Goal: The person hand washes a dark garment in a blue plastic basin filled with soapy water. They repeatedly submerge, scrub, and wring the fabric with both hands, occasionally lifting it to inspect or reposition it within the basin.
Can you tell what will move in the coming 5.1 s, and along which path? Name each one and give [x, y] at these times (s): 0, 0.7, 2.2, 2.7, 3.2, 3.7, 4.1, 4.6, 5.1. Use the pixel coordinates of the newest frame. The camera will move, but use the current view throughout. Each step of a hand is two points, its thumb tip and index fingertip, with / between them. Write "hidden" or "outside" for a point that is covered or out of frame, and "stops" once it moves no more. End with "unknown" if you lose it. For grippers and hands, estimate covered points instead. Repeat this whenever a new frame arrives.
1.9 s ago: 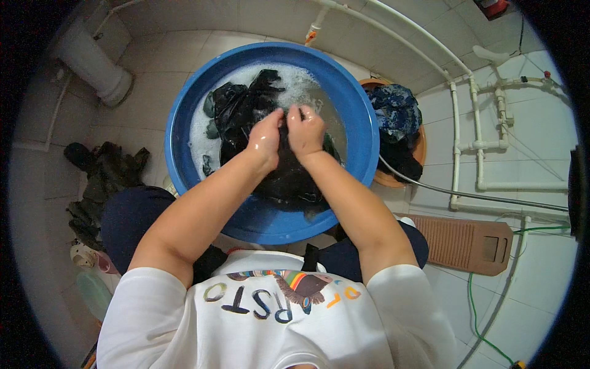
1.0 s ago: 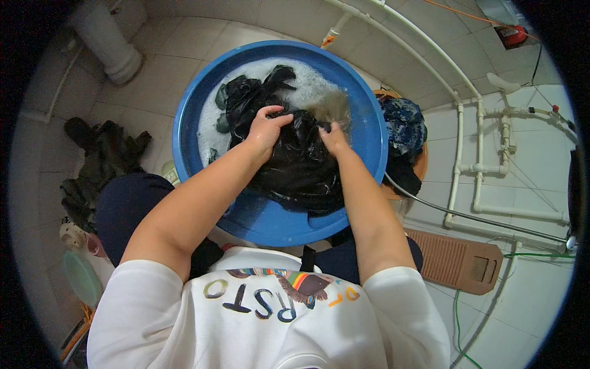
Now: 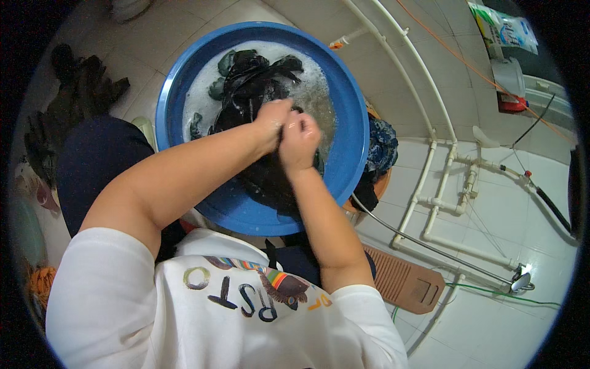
dark green and black garment: [258, 120] [267, 136] [272, 140] [271, 141] [266, 128] [282, 143] [294, 160] [322, 117] [272, 137]
left hand: [293, 103]/[299, 111] [291, 104]/[287, 99] [274, 107]/[260, 103] [260, 138]/[253, 108] [234, 105]/[237, 95] [329, 68]/[354, 57] [362, 131]/[406, 121] [284, 7]/outside [225, 67]/[245, 53]
right hand: [295, 113]/[293, 121] [306, 129]/[315, 130] [300, 160]/[301, 130] [285, 190]/[297, 141] [287, 152]/[291, 140] [324, 122]/[321, 122] [317, 93]/[300, 85] [394, 111]/[404, 106] [323, 157]/[331, 124]

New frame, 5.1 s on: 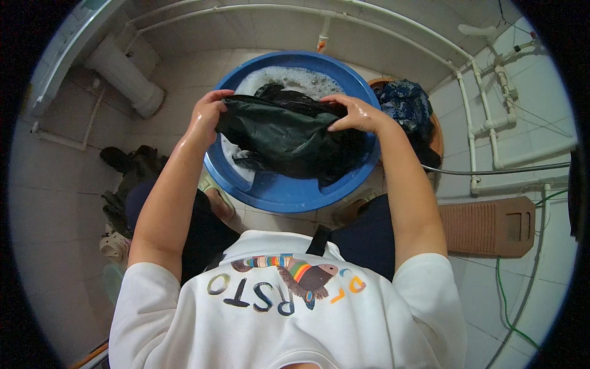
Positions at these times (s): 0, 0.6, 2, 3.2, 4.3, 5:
dark green and black garment: [284, 134] [289, 129] [290, 111] [290, 129] [297, 133] [283, 115]
left hand: [223, 107]/[231, 92] [291, 142]/[290, 124] [263, 107]/[252, 88] [258, 102]/[267, 98] [275, 109]/[280, 109] [270, 111]/[281, 105]
right hand: [334, 128]/[327, 102] [338, 65]/[339, 76] [348, 53]/[339, 49] [318, 113]/[322, 107] [322, 122]/[333, 119] [254, 146]/[255, 129]

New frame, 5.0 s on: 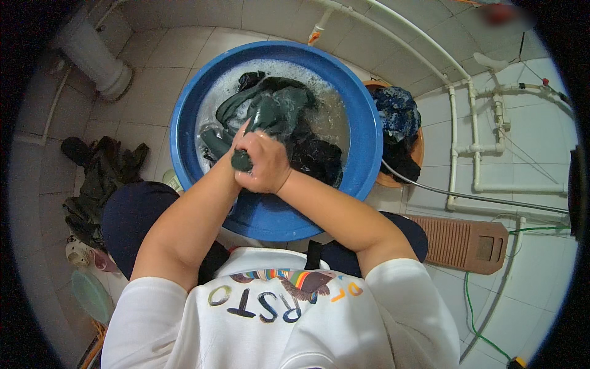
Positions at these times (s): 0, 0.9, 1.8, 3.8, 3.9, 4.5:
dark green and black garment: [277, 125] [283, 141] [276, 129] stops
left hand: [260, 116]/[273, 109] [262, 102]/[277, 103] [260, 119]/[270, 121] [253, 109]/[267, 112] [252, 108]/[267, 111] [257, 118]/[269, 117]
right hand: [242, 161]/[246, 143] [320, 138]/[324, 135] [256, 141]/[263, 143] [320, 135]/[328, 129] [319, 129]/[326, 124] [267, 126]/[276, 128]

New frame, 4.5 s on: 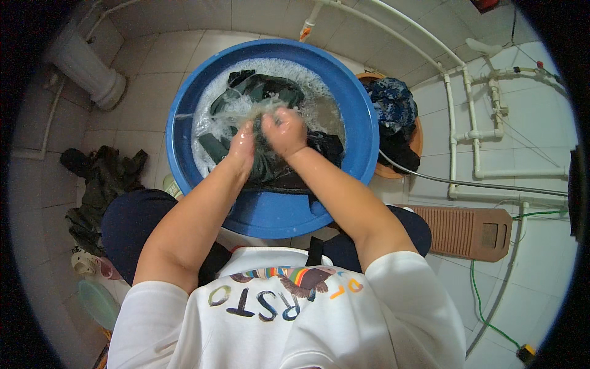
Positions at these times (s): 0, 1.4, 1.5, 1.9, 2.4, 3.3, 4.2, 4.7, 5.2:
dark green and black garment: [269, 131] [270, 125] [273, 131] [278, 136] [272, 133] [276, 134] [282, 140] [277, 138] [274, 131]
left hand: [248, 118]/[260, 116] [249, 118]/[261, 120] [257, 119]/[267, 121] [256, 111]/[274, 115] [240, 105]/[262, 106] [259, 109]/[274, 110] [286, 119]/[285, 115] [259, 105]/[273, 107] [265, 117]/[278, 124]
right hand: [257, 125]/[267, 127] [249, 137]/[262, 136] [267, 116]/[279, 123] [293, 102]/[302, 109] [304, 116]/[314, 111] [283, 108]/[293, 108] [319, 118]/[326, 118] [287, 110]/[291, 108] [265, 122]/[270, 128]

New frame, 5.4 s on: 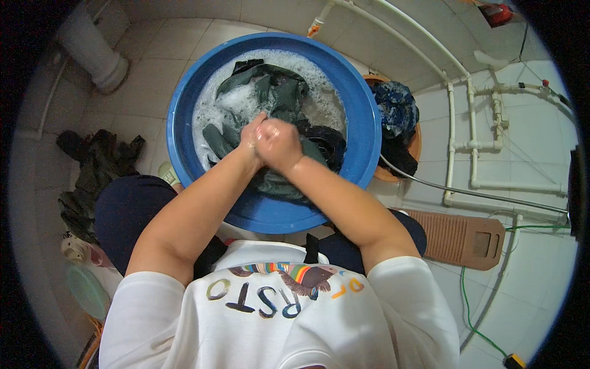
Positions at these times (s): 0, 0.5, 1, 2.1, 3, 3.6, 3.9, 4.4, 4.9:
dark green and black garment: [278, 120] [285, 132] [286, 139] [280, 127] [286, 134] [276, 123] [277, 129] [276, 123] [283, 131]
left hand: [264, 111]/[273, 120] [269, 106]/[283, 111] [269, 105]/[273, 109] [268, 112]/[279, 115] [272, 103]/[274, 102] [265, 91]/[283, 100] [264, 103]/[273, 100] [262, 101]/[277, 108] [267, 100]/[282, 104]
right hand: [259, 126]/[263, 132] [299, 92]/[300, 103] [318, 120]/[324, 118] [275, 111]/[277, 117] [316, 127]/[324, 119] [274, 148]/[276, 125] [285, 119]/[294, 110] [260, 135]/[266, 134] [298, 99]/[301, 101]

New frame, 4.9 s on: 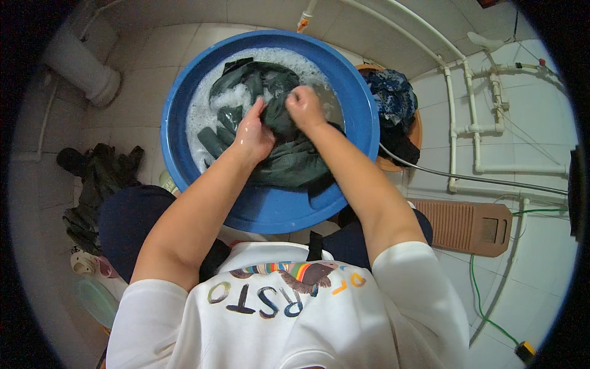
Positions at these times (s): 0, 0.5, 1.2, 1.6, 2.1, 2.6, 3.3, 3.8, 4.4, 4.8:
dark green and black garment: [278, 129] [282, 134] [272, 134] [276, 134] [280, 129] [273, 124] [274, 116] [279, 129] [275, 118] [277, 120]
left hand: [259, 99]/[275, 102] [258, 102]/[266, 104] [255, 105]/[268, 109] [269, 101]/[284, 112] [271, 115]/[267, 107] [258, 93]/[271, 107] [258, 110]/[269, 116] [265, 104]/[271, 103] [254, 112]/[264, 109] [258, 120]/[268, 114]
right hand: [291, 96]/[295, 97] [314, 111]/[324, 106] [257, 122]/[262, 122] [271, 105]/[279, 107] [313, 120]/[321, 112] [283, 122]/[287, 103] [250, 134]/[258, 133] [316, 127]/[319, 125] [238, 147]/[248, 138] [244, 141]/[251, 144]

